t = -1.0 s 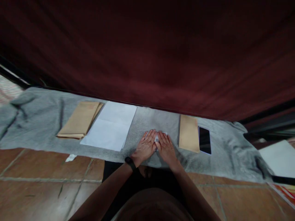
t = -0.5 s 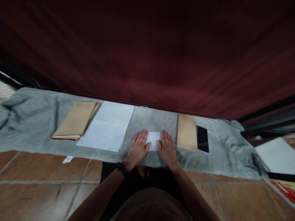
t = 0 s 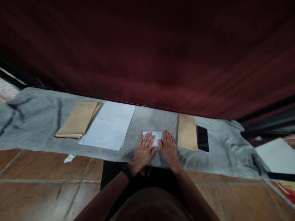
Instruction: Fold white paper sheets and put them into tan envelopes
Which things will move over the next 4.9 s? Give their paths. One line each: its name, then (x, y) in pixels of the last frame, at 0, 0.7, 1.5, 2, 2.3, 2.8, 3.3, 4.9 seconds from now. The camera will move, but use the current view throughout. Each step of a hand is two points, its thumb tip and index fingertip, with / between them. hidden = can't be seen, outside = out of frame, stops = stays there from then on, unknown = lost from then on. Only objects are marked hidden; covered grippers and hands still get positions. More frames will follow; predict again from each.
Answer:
left hand: (154, 147)/(154, 137) (150, 149)/(148, 137) (151, 151)/(148, 138) (152, 151)/(149, 138) (152, 151)/(148, 138) (153, 151)/(148, 139) (151, 151)/(147, 138) (149, 134)/(148, 135)
right hand: (160, 142)/(164, 133) (163, 143)/(166, 135) (167, 139)/(166, 134) (165, 142)/(165, 135) (165, 141)/(165, 136) (166, 139)/(166, 135) (163, 140)/(163, 143) (162, 140)/(158, 135)

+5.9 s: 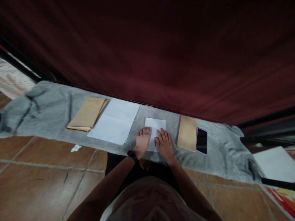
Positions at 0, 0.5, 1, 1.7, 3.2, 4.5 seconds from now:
left hand: (146, 135)/(149, 128) (154, 138)/(157, 130) (156, 133)/(158, 125) (152, 133)/(151, 124) (155, 154)/(156, 141) (153, 148)/(155, 142)
right hand: (157, 139)/(157, 131) (158, 139)/(158, 131) (158, 140)/(160, 131) (158, 136)/(159, 129) (161, 145)/(161, 136) (167, 153)/(160, 144)

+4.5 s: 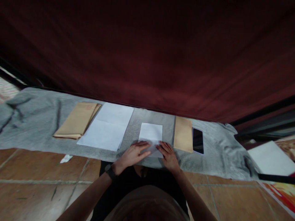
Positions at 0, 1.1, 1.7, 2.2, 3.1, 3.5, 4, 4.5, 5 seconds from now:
folded white paper sheet: (151, 138) (150, 139) (151, 133) stops
left hand: (149, 152)/(151, 145) (135, 146)/(144, 142) (139, 138)/(138, 130) (141, 136)/(141, 130) (140, 137)/(143, 132) (141, 136)/(143, 130) (150, 137)/(149, 129) stops
right hand: (164, 156)/(156, 147) (165, 151)/(158, 145) (161, 139)/(161, 135) (160, 137)/(162, 131) (155, 138)/(156, 131) (152, 140)/(153, 132) (153, 140)/(154, 132) (153, 137)/(154, 129) (154, 136)/(155, 129)

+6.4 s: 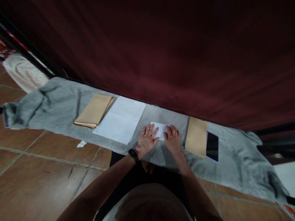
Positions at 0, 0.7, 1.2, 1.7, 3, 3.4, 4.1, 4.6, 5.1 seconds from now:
folded white paper sheet: (160, 131) (162, 133) (162, 124) (161, 138) (160, 137) (161, 138) (160, 141) (159, 138) (166, 137)
left hand: (157, 138)/(158, 128) (158, 138)/(158, 129) (150, 130)/(145, 118) (148, 143)/(156, 139) (156, 141)/(159, 134) (155, 141)/(155, 131) (154, 134)/(156, 129) (152, 135)/(151, 135) (153, 134)/(152, 130)
right hand: (166, 133)/(167, 127) (168, 128)/(166, 124) (171, 130)/(166, 128) (176, 145)/(173, 138) (161, 143)/(162, 134) (165, 144)/(169, 135) (168, 145)/(171, 136) (162, 150)/(160, 138) (171, 142)/(166, 137)

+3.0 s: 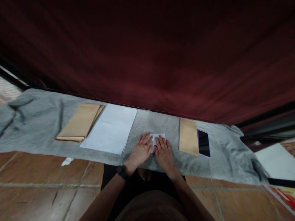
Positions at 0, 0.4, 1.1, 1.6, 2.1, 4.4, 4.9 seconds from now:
folded white paper sheet: (153, 142) (155, 143) (155, 146) (153, 143) (159, 142) (169, 145) (169, 145)
tan envelope: (80, 121) (80, 121) (80, 121) (80, 121) (80, 121) (135, 140) (141, 142)
left hand: (151, 147)/(153, 138) (150, 147)/(148, 136) (148, 139)/(150, 134) (146, 140)/(144, 141) (147, 139)/(146, 136) (142, 150)/(133, 154) unknown
right hand: (156, 148)/(156, 138) (160, 148)/(163, 138) (163, 149)/(165, 140) (157, 155)/(154, 143) (165, 145)/(160, 141) (155, 146)/(152, 145) (158, 148)/(153, 147)

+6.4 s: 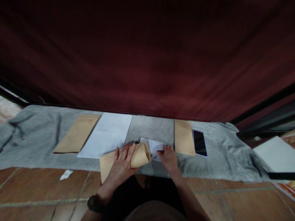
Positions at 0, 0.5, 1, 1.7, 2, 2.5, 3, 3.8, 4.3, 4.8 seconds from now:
folded white paper sheet: (153, 149) (152, 148) (159, 151) (161, 148) hidden hidden hidden hidden hidden hidden
tan envelope: (126, 162) (125, 163) (125, 163) (137, 157) (139, 157) (139, 157) (140, 157) (147, 141) stops
left hand: (135, 165)/(134, 145) (135, 168)/(133, 147) (136, 166)/(134, 147) (147, 164)/(149, 144) (149, 163)/(150, 144) (149, 164)/(151, 145) (150, 166)/(152, 146) (151, 154)/(148, 153) (141, 150)/(143, 144) (155, 137)/(155, 128)
right hand: (159, 151)/(162, 148) (160, 149)/(161, 149) (171, 148)/(173, 150) (158, 154)/(156, 155) (160, 153)/(157, 153) (160, 155)/(160, 147) (160, 157)/(158, 158) (157, 156)/(157, 153) (160, 157)/(156, 149) (153, 159)/(150, 151)

